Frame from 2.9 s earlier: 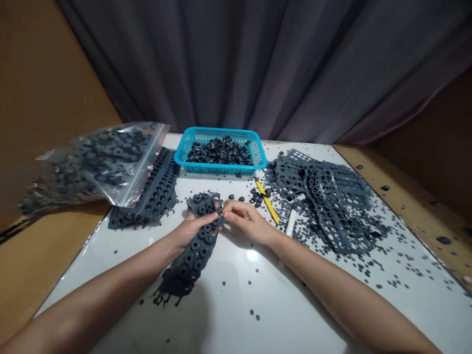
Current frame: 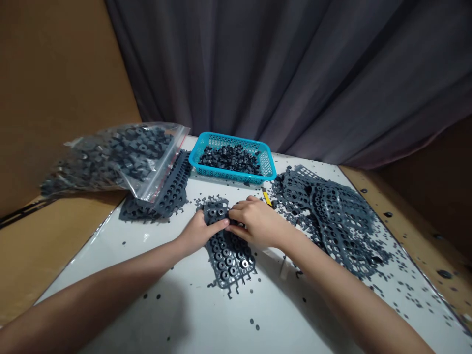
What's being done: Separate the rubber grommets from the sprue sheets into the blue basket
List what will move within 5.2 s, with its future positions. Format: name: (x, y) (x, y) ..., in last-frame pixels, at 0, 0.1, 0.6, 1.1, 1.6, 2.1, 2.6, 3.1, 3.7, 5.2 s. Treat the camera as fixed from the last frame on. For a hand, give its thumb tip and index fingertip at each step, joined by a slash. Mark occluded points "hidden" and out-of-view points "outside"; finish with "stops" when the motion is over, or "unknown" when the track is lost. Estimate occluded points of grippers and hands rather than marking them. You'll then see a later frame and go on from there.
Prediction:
dark grey rubber sprue sheet with grommets: (227, 248) (226, 248) (220, 241) (224, 243) (224, 246) (214, 241) (213, 239) (214, 247) (215, 242) (209, 237)
left hand: (227, 219)/(226, 214) (228, 218)/(227, 216) (222, 206)/(222, 214) (224, 212)/(226, 212) (230, 217)/(232, 214) (228, 214)/(227, 220) (228, 222)/(224, 221) (232, 230)/(225, 229) (227, 219)/(225, 217) (224, 213)/(222, 217)
right hand: (228, 227)/(237, 227) (229, 226)/(240, 230) (253, 194)/(258, 209) (228, 227)/(236, 224) (231, 222)/(243, 230) (252, 201)/(259, 214) (229, 228)/(235, 226) (234, 223)/(239, 232) (271, 171)/(268, 181) (255, 195)/(261, 210)

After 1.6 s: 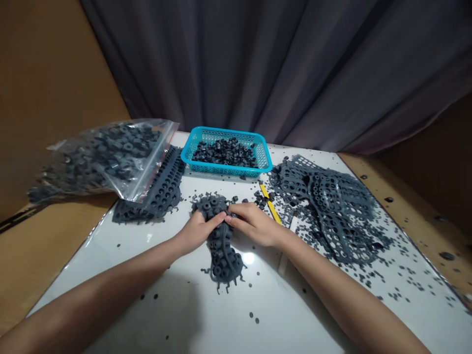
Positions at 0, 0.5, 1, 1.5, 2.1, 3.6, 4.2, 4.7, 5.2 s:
dark grey rubber sprue sheet with grommets: (220, 243) (209, 238) (207, 236) (208, 245) (210, 239) (203, 235) (216, 231) (214, 232) (213, 234)
left hand: (225, 213)/(228, 209) (222, 210)/(222, 216) (223, 218)/(219, 217) (227, 226)/(220, 226) (220, 215)/(219, 214) (217, 209)/(217, 214) (218, 221)/(217, 210) (221, 223)/(220, 208) (228, 222)/(228, 224)
right hand: (226, 218)/(238, 226) (246, 195)/(254, 208) (224, 224)/(230, 222) (227, 219)/(233, 228) (263, 163)/(261, 173) (248, 188)/(256, 204) (242, 172)/(242, 170) (225, 227)/(232, 230) (226, 227)/(244, 234)

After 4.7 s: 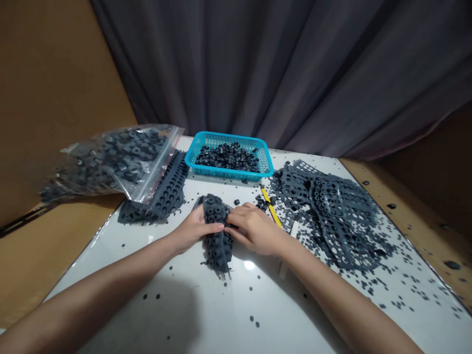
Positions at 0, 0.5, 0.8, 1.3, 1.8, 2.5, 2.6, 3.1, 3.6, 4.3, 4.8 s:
dark grey rubber sprue sheet with grommets: (216, 234) (214, 235) (215, 236) (215, 226) (215, 222) (217, 216) (220, 216) (218, 218) (217, 223) (218, 211) (217, 228)
left hand: (222, 225)/(222, 211) (230, 224)/(229, 227) (224, 219)/(224, 229) (221, 212)/(224, 214) (229, 225)/(228, 229) (220, 211)/(222, 206) (222, 215)/(222, 207) (223, 218)/(224, 209) (225, 216)/(226, 213) (228, 212)/(227, 210) (230, 215)/(225, 224)
right hand: (226, 229)/(234, 233) (228, 229)/(245, 237) (236, 213)/(244, 224) (232, 220)/(237, 224) (228, 227)/(237, 237) (250, 157)/(252, 159) (246, 160)/(247, 158) (230, 227)/(239, 222) (233, 217)/(243, 226) (233, 216)/(241, 215) (229, 219)/(242, 230)

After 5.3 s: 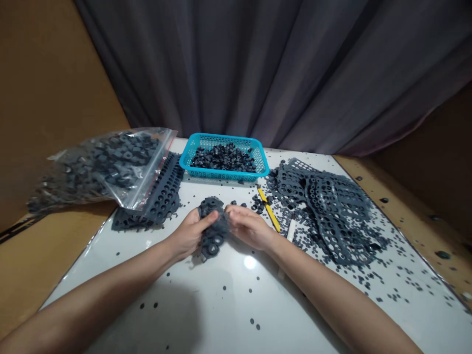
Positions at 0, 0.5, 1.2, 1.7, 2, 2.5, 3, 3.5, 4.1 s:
dark grey rubber sprue sheet with grommets: (212, 228) (218, 217) (210, 217) (208, 225) (211, 225) (212, 214) (213, 214) (213, 223) (213, 224)
left hand: (218, 209)/(217, 213) (217, 207)/(219, 209) (216, 212)/(217, 207) (213, 215)/(218, 213) (213, 218)/(216, 214) (211, 212)/(214, 202) (212, 210)/(214, 200) (219, 219)/(223, 212) (222, 225)/(228, 223)
right hand: (234, 208)/(240, 219) (247, 161)/(247, 162) (225, 220)/(230, 214) (219, 223)/(231, 232) (223, 216)/(233, 223) (244, 191)/(240, 195) (241, 193)/(244, 195) (224, 223)/(239, 228) (225, 231)/(242, 232)

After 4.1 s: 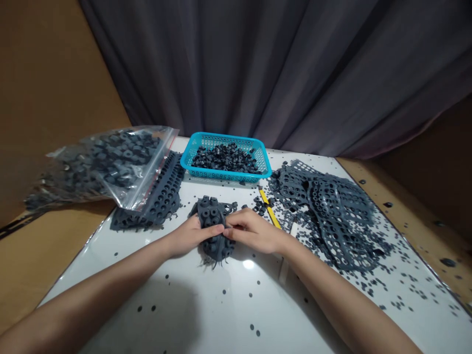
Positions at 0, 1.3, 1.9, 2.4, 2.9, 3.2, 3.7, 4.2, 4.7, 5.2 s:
dark grey rubber sprue sheet with grommets: (214, 226) (211, 211) (214, 218) (208, 211) (207, 219) (197, 217) (206, 203) (198, 200) (204, 212) (203, 206)
left hand: (223, 228)/(229, 226) (220, 217)/(224, 210) (219, 217)/(221, 212) (216, 213)/(217, 211) (218, 230)/(217, 220) (198, 231)/(199, 209) (208, 199)/(209, 199) (212, 202)/(216, 197) (216, 221)/(219, 213) (212, 212)/(214, 209)
right hand: (226, 234)/(244, 235) (224, 222)/(231, 221) (232, 210)/(238, 219) (222, 221)/(229, 223) (225, 225)/(232, 236) (265, 189)/(271, 208) (238, 158)/(238, 154) (210, 217)/(219, 213) (215, 224)/(232, 230) (225, 201)/(231, 211)

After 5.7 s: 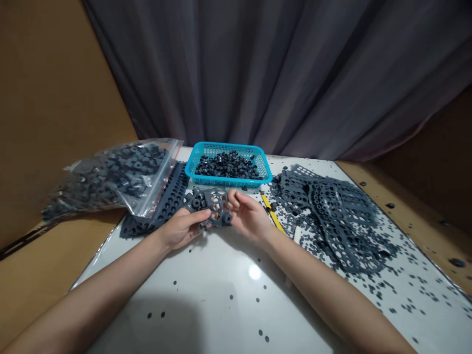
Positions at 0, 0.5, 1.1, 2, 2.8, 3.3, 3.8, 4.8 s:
dark grey rubber sprue sheet with grommets: (209, 208) (208, 203) (207, 202) (201, 127) (239, 227) (250, 258) (247, 268) (243, 275)
left hand: (213, 212)/(214, 211) (216, 210)/(216, 201) (222, 192)/(220, 204) (221, 110)/(213, 129) (256, 239)/(259, 237) (269, 274)/(276, 261) outside/(249, 298) (234, 219)/(224, 210)
right hand: (238, 189)/(242, 204) (242, 172)/(242, 169) (220, 209)/(234, 218) (248, 128)/(248, 128) (274, 145)/(271, 139) (258, 212)/(257, 235) (255, 216)/(250, 201) (246, 218)/(247, 229)

